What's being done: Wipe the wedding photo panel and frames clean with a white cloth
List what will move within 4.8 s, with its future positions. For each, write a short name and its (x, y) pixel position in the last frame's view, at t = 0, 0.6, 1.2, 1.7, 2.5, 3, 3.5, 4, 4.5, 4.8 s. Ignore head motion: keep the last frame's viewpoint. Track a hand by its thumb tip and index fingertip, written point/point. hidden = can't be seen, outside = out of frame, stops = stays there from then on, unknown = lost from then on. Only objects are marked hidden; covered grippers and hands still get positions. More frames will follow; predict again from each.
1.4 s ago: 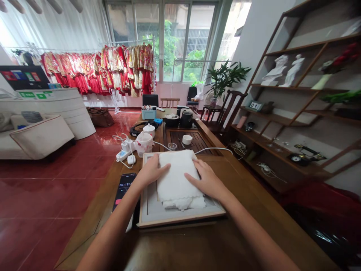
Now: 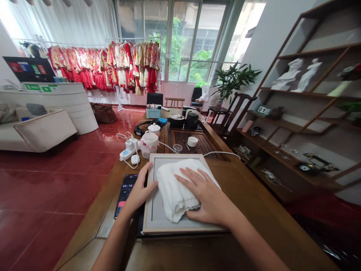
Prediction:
white folded cloth: (182, 187) (185, 192) (181, 188) (184, 177) (184, 178) (187, 185) (185, 184) (189, 172) (186, 182) (188, 180)
gray wooden wedding photo frame: (182, 190) (179, 188) (181, 190) (185, 190) (187, 185) stops
left hand: (157, 180)/(153, 163) (152, 183)/(157, 168) (152, 185)/(158, 172) (152, 186)/(158, 171) (161, 177)/(163, 166) (162, 177)/(163, 165) (160, 178)/(164, 168) (159, 180)/(166, 172) stops
right hand: (190, 211)/(176, 178) (187, 218)/(175, 189) (186, 207)/(174, 186) (188, 193)/(176, 173) (194, 196)/(177, 171) (202, 197)/(180, 183) (197, 195)/(178, 181) (197, 184)/(181, 169) (198, 193)/(181, 180) (199, 192)/(180, 179)

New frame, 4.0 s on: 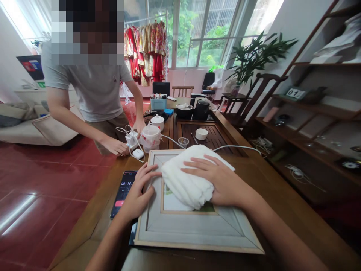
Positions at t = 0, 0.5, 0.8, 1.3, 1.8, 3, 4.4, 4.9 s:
white folded cloth: (193, 175) (188, 190) (190, 186) (193, 178) (190, 181) (186, 187) (196, 175) (192, 183)
right hand: (203, 194)/(181, 173) (204, 208)/(179, 189) (205, 207)/(179, 187) (203, 196)/(183, 176) (200, 200)/(180, 179) (200, 206)/(177, 186) (206, 192)/(186, 172) (206, 200)/(183, 181)

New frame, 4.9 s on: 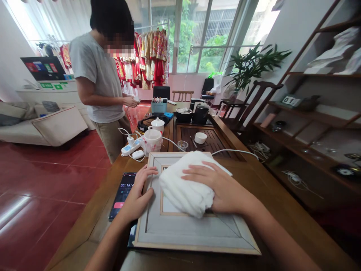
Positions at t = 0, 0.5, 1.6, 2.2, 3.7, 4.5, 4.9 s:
white folded cloth: (191, 183) (184, 197) (185, 198) (184, 199) (193, 183) (187, 201) (200, 173)
right hand: (204, 200)/(182, 181) (204, 216)/(177, 196) (204, 215)/(177, 196) (202, 218)/(175, 197) (205, 202)/(186, 181) (206, 219)/(180, 201) (206, 187)/(191, 169)

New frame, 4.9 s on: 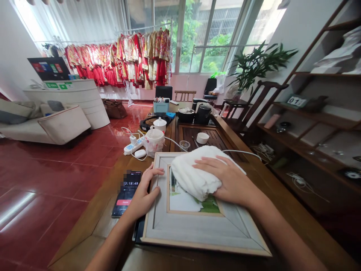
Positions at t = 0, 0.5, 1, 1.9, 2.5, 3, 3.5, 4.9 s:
white folded cloth: (202, 172) (195, 186) (194, 196) (200, 176) (199, 176) (198, 179) (194, 190) (196, 185)
right hand: (207, 186)/(193, 168) (209, 201)/(189, 183) (214, 214)/(188, 194) (207, 190)/(191, 171) (204, 190)/(190, 170) (206, 197)/(189, 176) (211, 208)/(189, 189) (207, 207)/(188, 183)

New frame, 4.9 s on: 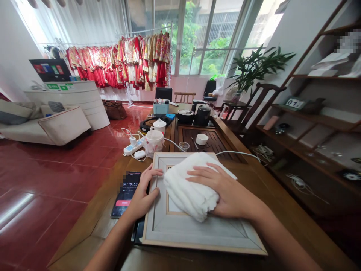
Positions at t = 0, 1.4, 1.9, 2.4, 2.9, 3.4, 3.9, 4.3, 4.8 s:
white folded cloth: (194, 185) (189, 199) (189, 197) (190, 194) (194, 184) (196, 180) (197, 179) (190, 192) (189, 197)
right hand: (205, 207)/(187, 183) (203, 221)/(181, 192) (202, 217)/(180, 192) (206, 213)/(183, 190) (207, 200)/(186, 181) (209, 193)/(189, 177) (211, 192)/(189, 176) (209, 204)/(185, 190) (205, 212)/(182, 197)

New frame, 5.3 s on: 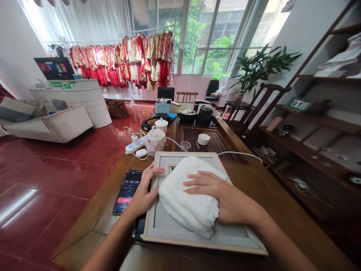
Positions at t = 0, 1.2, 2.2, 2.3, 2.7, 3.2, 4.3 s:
white folded cloth: (190, 195) (193, 187) (197, 185) (198, 183) (192, 196) (189, 201) (193, 197)
right hand: (207, 209)/(185, 194) (202, 202)/(189, 190) (207, 199)/(193, 184) (207, 196)/(194, 180) (208, 210)/(189, 193) (208, 216)/(185, 199) (208, 210)/(190, 192)

